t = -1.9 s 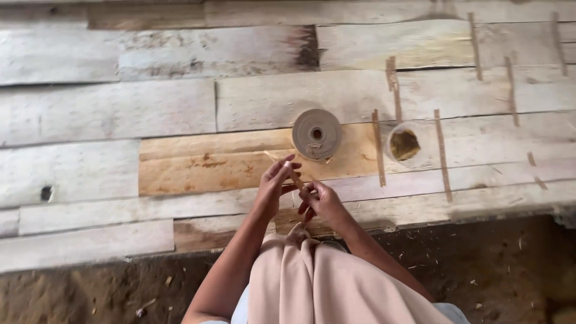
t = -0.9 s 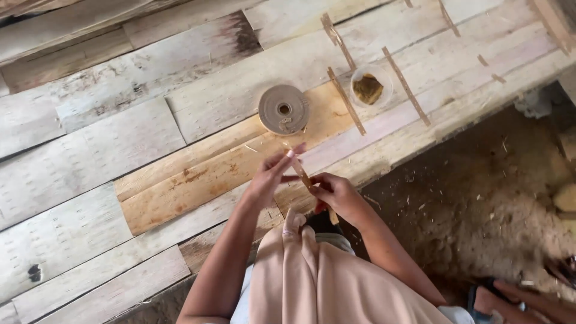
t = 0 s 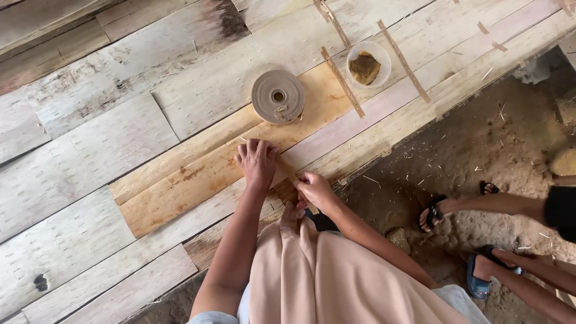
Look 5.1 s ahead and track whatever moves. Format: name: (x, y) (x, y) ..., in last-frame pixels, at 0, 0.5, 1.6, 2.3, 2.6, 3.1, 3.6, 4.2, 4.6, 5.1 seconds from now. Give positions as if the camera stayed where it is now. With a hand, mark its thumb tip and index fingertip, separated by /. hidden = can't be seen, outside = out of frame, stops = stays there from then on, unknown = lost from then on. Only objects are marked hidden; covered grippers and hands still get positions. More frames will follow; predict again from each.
left hand: (276, 151)/(271, 148) (278, 150)/(282, 148) (287, 171)/(282, 148) (298, 171)/(280, 149) (301, 173)/(282, 148) (305, 182)/(284, 146) (303, 180)/(274, 141) (306, 191)/(278, 147) (296, 155)/(289, 132) (330, 149)/(330, 132)
right hand: (295, 183)/(296, 187) (296, 184)/(296, 189) (293, 184)/(298, 189) (298, 186)/(302, 193) (302, 186)/(303, 195) (305, 185)/(306, 193) (293, 159)/(311, 140) (285, 159)/(302, 136) (314, 166)/(328, 156) (353, 152)/(356, 142)

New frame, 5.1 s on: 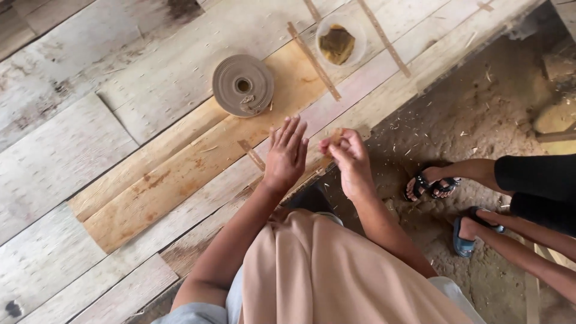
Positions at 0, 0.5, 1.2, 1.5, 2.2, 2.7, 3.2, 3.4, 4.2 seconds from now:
short brown paper tape piece: (333, 139) (280, 154) (260, 175) (261, 178) (268, 179) (270, 191) (277, 189) (279, 189) (267, 193)
left hand: (307, 141)/(306, 122) (263, 136)/(263, 135) (245, 162)/(248, 163) (251, 163)/(248, 161) (256, 178)/(257, 175) (269, 210)/(255, 196) (285, 202)/(269, 187) (289, 201)/(274, 186) (299, 201)/(286, 187)
right hand: (331, 145)/(334, 134) (286, 179)/(287, 166) (261, 191)/(263, 176) (268, 187)/(270, 189) (270, 180)/(272, 184) (282, 190)/(287, 190) (283, 186)/(290, 186) (284, 186)/(292, 188) (279, 179)/(273, 175)

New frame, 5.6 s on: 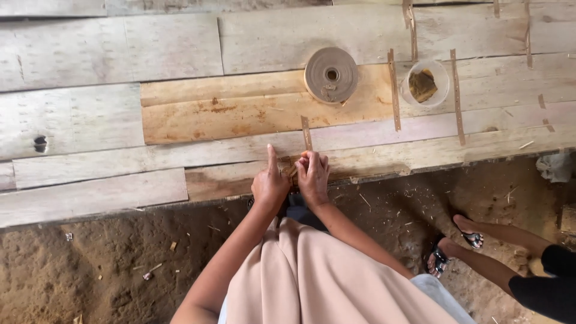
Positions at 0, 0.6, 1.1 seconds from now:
left hand: (286, 176)/(270, 147) (263, 177)/(251, 146) (259, 181)/(244, 145)
right hand: (295, 163)/(302, 156) (252, 148)/(256, 124) (254, 137)/(264, 111)

